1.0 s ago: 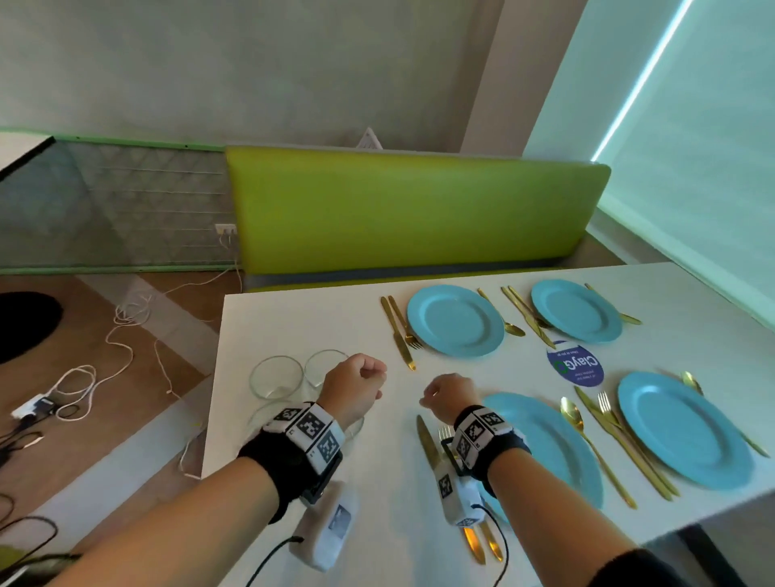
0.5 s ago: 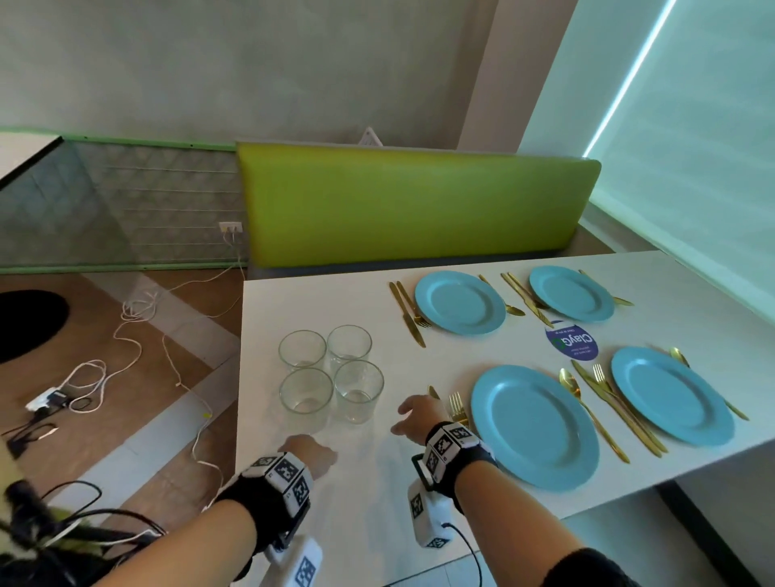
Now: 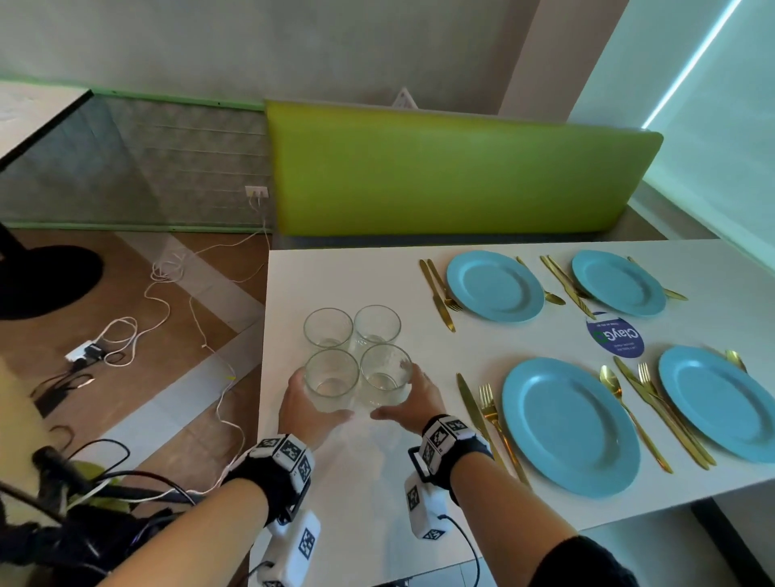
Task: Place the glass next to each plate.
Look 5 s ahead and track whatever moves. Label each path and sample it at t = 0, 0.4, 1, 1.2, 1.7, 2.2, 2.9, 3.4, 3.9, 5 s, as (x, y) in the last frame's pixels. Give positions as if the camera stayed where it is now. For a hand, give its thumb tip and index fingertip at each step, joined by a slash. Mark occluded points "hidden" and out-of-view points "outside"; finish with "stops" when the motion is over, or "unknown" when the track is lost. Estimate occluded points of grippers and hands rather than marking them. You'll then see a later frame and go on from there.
clear textured drinking glass: (332, 381) (331, 381) (402, 370) (465, 343) (595, 281) (620, 283) (621, 307) (630, 327) (635, 327) (638, 328)
clear textured drinking glass: (384, 376) (386, 377) (476, 353) (539, 338) (687, 315) (715, 314) stops
left hand: (354, 414)/(304, 372) (355, 403)/(314, 368) (421, 399)/(388, 350) (481, 376)/(451, 329) (613, 305)/(575, 274) (638, 301)/(617, 280) (639, 326)/(610, 299) (647, 345)/(621, 312) (654, 348)/(609, 305) (347, 375)/(294, 372)
right hand: (372, 412)/(404, 365) (365, 400)/(398, 364) (451, 374)/(488, 352) (514, 356)/(550, 342) (662, 321)/(696, 328) (688, 314)/(721, 330) (690, 319)/(726, 333) (696, 327)/(745, 334) (712, 334)/(763, 340) (394, 367)/(417, 340)

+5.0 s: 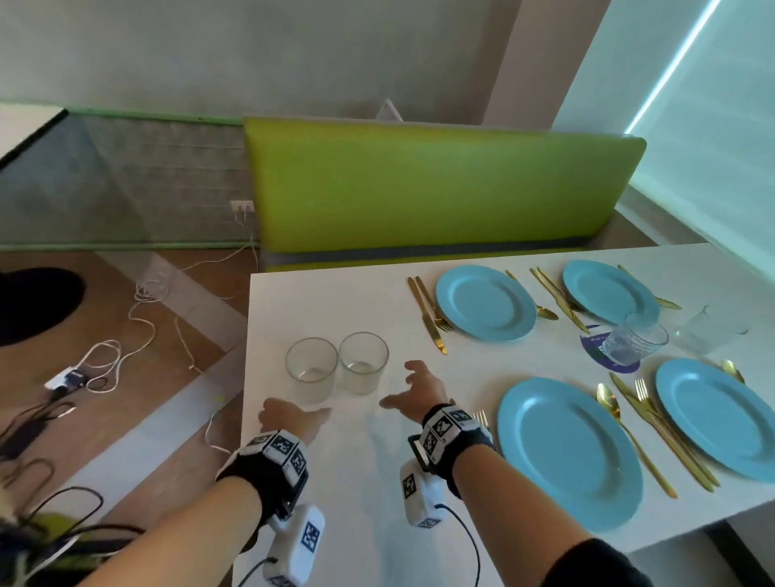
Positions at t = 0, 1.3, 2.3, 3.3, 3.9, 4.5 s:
clear textured drinking glass: (312, 369) (414, 325) (474, 315) (472, 320) (486, 331) (491, 357)
clear textured drinking glass: (362, 362) (503, 325) (592, 341) (590, 342) stops
left hand: (332, 409)/(277, 407) (434, 347)/(400, 316) (496, 337)/(459, 306) (494, 341)/(459, 311) (509, 355)/(473, 322) (507, 379)/(476, 347)
right hand: (382, 399)/(406, 366) (485, 339)/(515, 328) (571, 352)/(613, 354) (562, 351)/(610, 356) (597, 381)/(618, 371) (611, 386)/(626, 373)

